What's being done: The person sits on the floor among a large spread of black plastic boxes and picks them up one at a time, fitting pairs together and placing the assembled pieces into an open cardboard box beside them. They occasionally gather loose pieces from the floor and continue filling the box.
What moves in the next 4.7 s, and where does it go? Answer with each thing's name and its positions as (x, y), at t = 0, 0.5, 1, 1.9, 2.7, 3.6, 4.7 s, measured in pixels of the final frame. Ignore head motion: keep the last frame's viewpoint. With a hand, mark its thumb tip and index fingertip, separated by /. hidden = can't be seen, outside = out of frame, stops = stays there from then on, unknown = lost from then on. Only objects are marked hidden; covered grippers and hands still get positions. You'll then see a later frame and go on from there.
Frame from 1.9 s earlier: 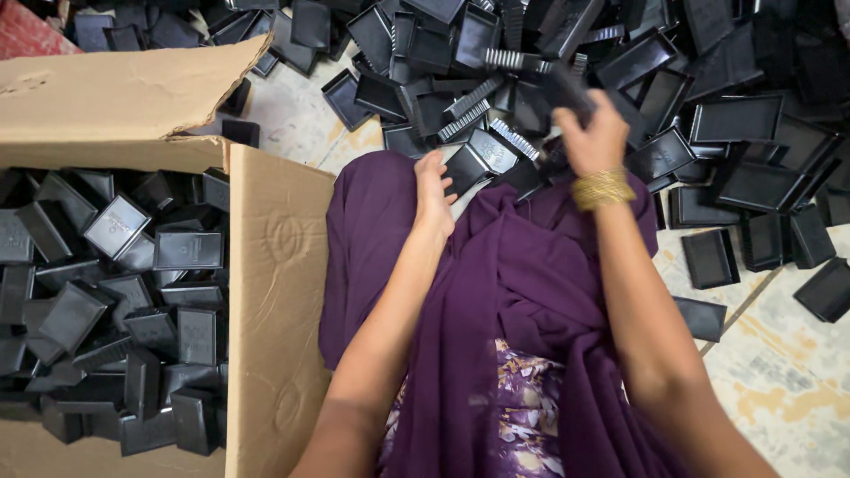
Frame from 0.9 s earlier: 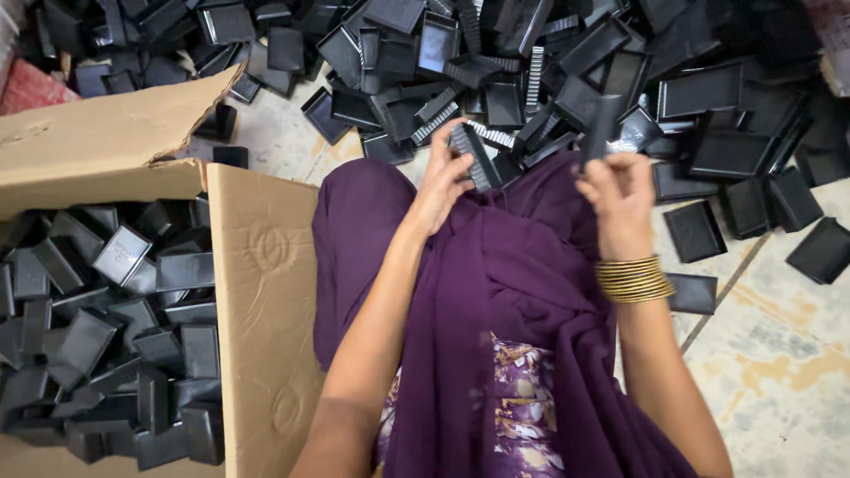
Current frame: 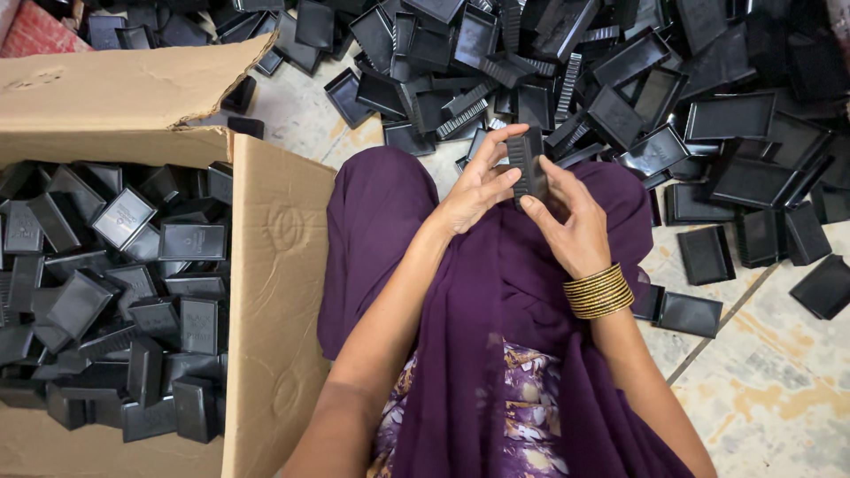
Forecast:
black plastic box lid: (534, 159) (518, 174) (275, 168) (180, 185) stops
ribbed black plastic box base: (518, 166) (516, 171) (276, 168) hidden hidden hidden hidden
black plastic box lid: hidden hidden hidden hidden (618, 101) (475, 160) (506, 158)
ribbed black plastic box base: hidden hidden (497, 147) (497, 147) (497, 147) (466, 162) (495, 160)
left hand: (516, 172)/(519, 127) (507, 151)/(504, 153) (238, 188)/(258, 148) (411, 142)/(410, 132) (471, 137)/(488, 140) (452, 132)/(479, 121) (478, 140)/(506, 120)
right hand: (523, 202)/(544, 157) (530, 191)/(535, 180) (579, 167)/(585, 133) (590, 106)/(601, 86) (604, 122)/(642, 104) (473, 206)/(490, 168) (485, 193)/(524, 129)

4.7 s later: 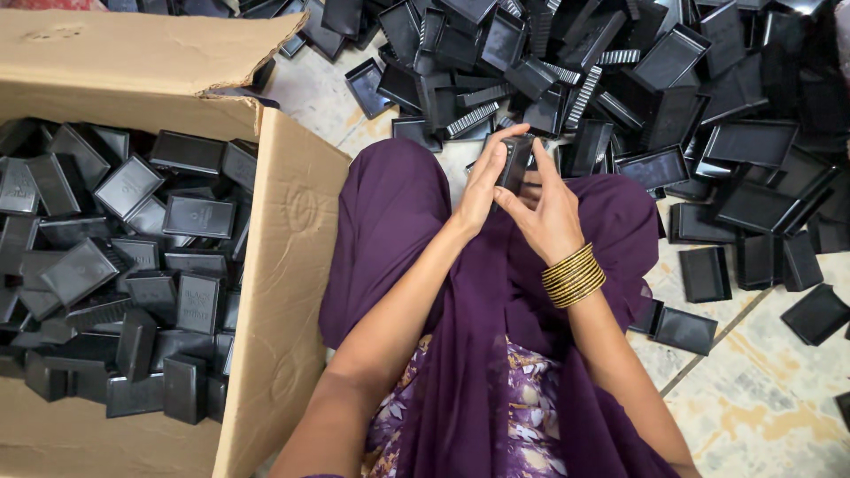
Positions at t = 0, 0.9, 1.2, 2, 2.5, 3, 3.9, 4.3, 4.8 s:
black plastic box lid: (519, 163) (513, 151) (214, 149) hidden hidden hidden hidden hidden hidden
ribbed black plastic box base: (509, 163) (514, 150) (216, 149) hidden hidden hidden hidden hidden hidden
black plastic box lid: hidden hidden hidden (592, 118) (606, 221) (612, 213) (554, 177) (548, 179) (544, 182)
ribbed black plastic box base: hidden hidden (510, 155) (510, 155) (511, 167) (512, 169) (536, 184) stops
left hand: (495, 142)/(523, 126) (436, 135)/(461, 136) (431, 145)/(443, 135) (452, 138)/(465, 137) (495, 188)/(511, 150) (506, 188)/(509, 140) (531, 206)/(535, 142) stops
right hand: (495, 194)/(540, 137) (519, 166)/(523, 150) (420, 187)/(414, 150) (577, 136)/(589, 127) (616, 226)/(641, 204) (597, 237)/(636, 187) (545, 208)/(569, 160) (542, 209)/(564, 164) (534, 212)/(558, 165)

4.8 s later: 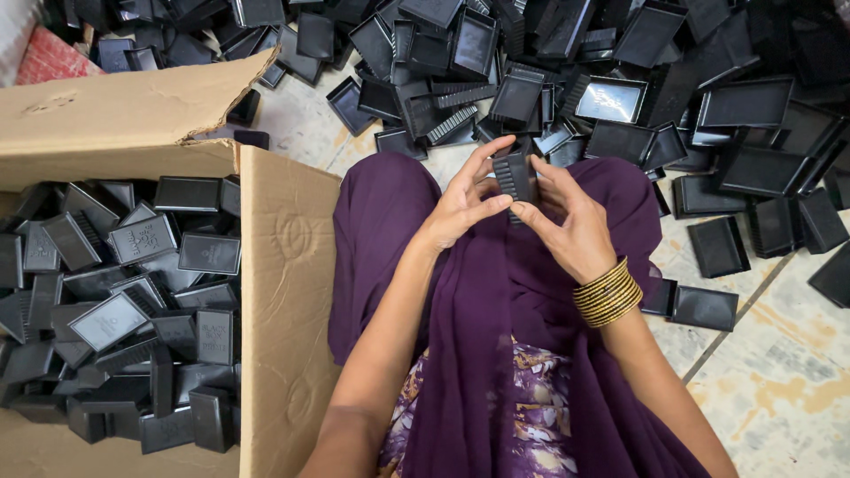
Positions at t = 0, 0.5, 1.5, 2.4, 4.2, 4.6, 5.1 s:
black plastic box lid: (523, 178) (525, 178) (524, 185) (516, 203) hidden hidden hidden
ribbed black plastic box base: (509, 185) (508, 182) (502, 183) (503, 201) hidden hidden hidden
left hand: (511, 204)/(509, 138) (509, 206)/(509, 136) (507, 199)/(511, 151) (504, 198)/(513, 164) (398, 147)/(426, 146) (439, 158)/(451, 162) (503, 123)/(495, 143)
right hand: (516, 209)/(536, 159) (523, 210)/(536, 159) (514, 231)/(537, 146) (504, 232)/(522, 162) (346, 259)/(333, 187) (675, 239)/(723, 223) (725, 105)/(746, 109)

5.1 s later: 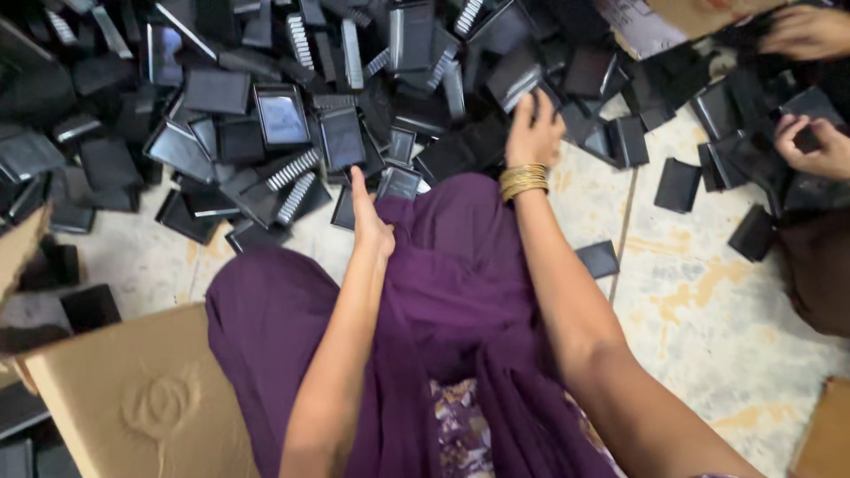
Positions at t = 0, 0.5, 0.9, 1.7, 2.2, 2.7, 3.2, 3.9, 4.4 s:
black plastic box lid: (596, 260) (596, 260) (596, 260) (611, 246) (593, 258) (476, 111) (369, 210) (358, 231) (363, 247)
ribbed black plastic box base: (551, 269) (551, 269) (551, 269) (551, 269) (578, 246) (354, 92) (363, 194) (373, 210) (387, 219)
left hand: (352, 165)/(360, 180) (191, 58)/(250, 42) (380, 222)/(375, 208) (493, 291)/(494, 252) (566, 239)/(567, 222) (394, 86)/(349, 71) (319, 182)/(342, 146) (331, 174)/(343, 151) (337, 179)/(360, 181)

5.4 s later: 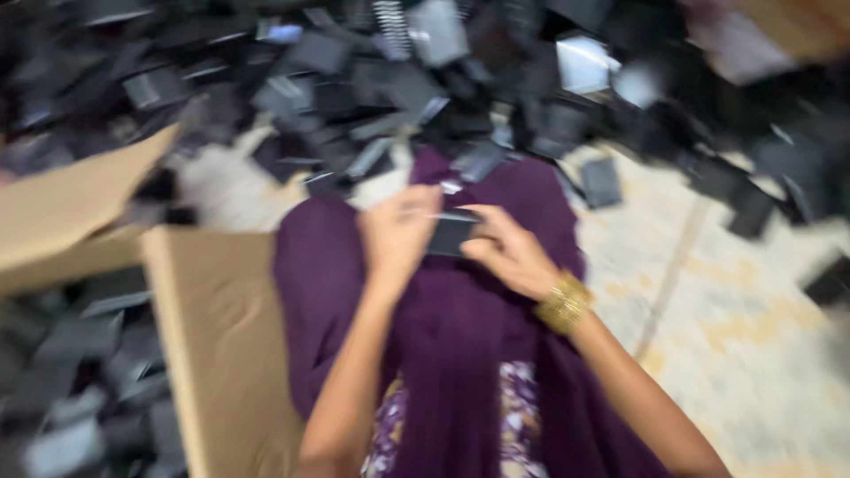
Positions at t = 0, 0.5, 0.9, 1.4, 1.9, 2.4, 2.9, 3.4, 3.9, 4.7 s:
black plastic box lid: hidden (649, 136) (664, 90) (570, 166) (552, 189) (509, 159) (522, 141) (526, 171) (497, 243) (516, 140)
ribbed black plastic box base: hidden (479, 160) (479, 160) (478, 190) (490, 196) (468, 182) (366, 167) (421, 214) (420, 198) (416, 167)
left hand: (418, 194)/(415, 199) (98, 315)/(115, 301) (375, 205)/(389, 186) (459, 196)/(460, 172) (500, 211)/(478, 175) (455, 172)/(457, 145) (355, 164)/(328, 147) (369, 201)/(371, 182) (437, 201)/(428, 180) (410, 196)/(393, 151)
right hand: (474, 246)/(474, 211) (629, 162)/(663, 135) (646, 113)/(668, 105) (553, 169)/(551, 162) (541, 217)/(571, 187) (499, 189)/(524, 139) (502, 169)/(537, 119) (518, 190)/(530, 157) (508, 259)/(490, 223) (493, 194)/(514, 123)

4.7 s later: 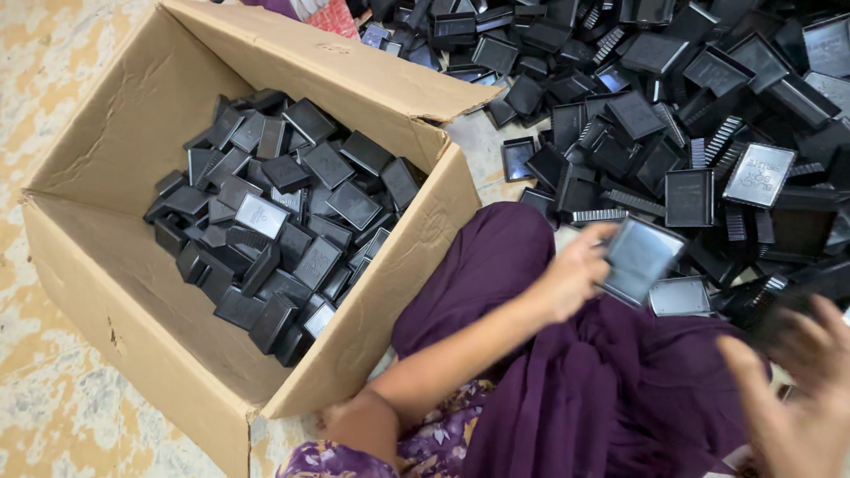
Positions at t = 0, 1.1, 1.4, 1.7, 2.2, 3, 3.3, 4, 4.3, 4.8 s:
black plastic box lid: (784, 325) (657, 299) (664, 310) (647, 319) (607, 301) hidden hidden hidden hidden hidden
ribbed black plastic box base: (640, 262) (648, 295) (659, 308) (642, 321) (604, 300) hidden hidden hidden hidden hidden
black plastic box half: hidden hidden hidden hidden hidden outside outside (629, 333) (619, 319) (625, 322)
black plastic box lid: (802, 427) (802, 427) (802, 427) (802, 427) (802, 427) (802, 427) (802, 427) (802, 427) (793, 424) (678, 335)
left hand: (609, 277)/(627, 233) (640, 279)/(657, 250) (657, 288)/(643, 299) (651, 295)/(619, 301) (602, 293)/(576, 270) (551, 376)/(575, 360) (523, 407)/(537, 394) (669, 326)/(683, 300) (623, 279)/(666, 289) (639, 290)/(670, 288)
right hand: (710, 345)/(796, 312) (624, 336)/(680, 284) (649, 343)/(701, 308) (645, 353)/(664, 336) (627, 348)/(653, 324) (582, 431)/(579, 396) (813, 411)/outside (709, 385)/(717, 379) (756, 420)/(812, 439) (674, 353)/(722, 330)

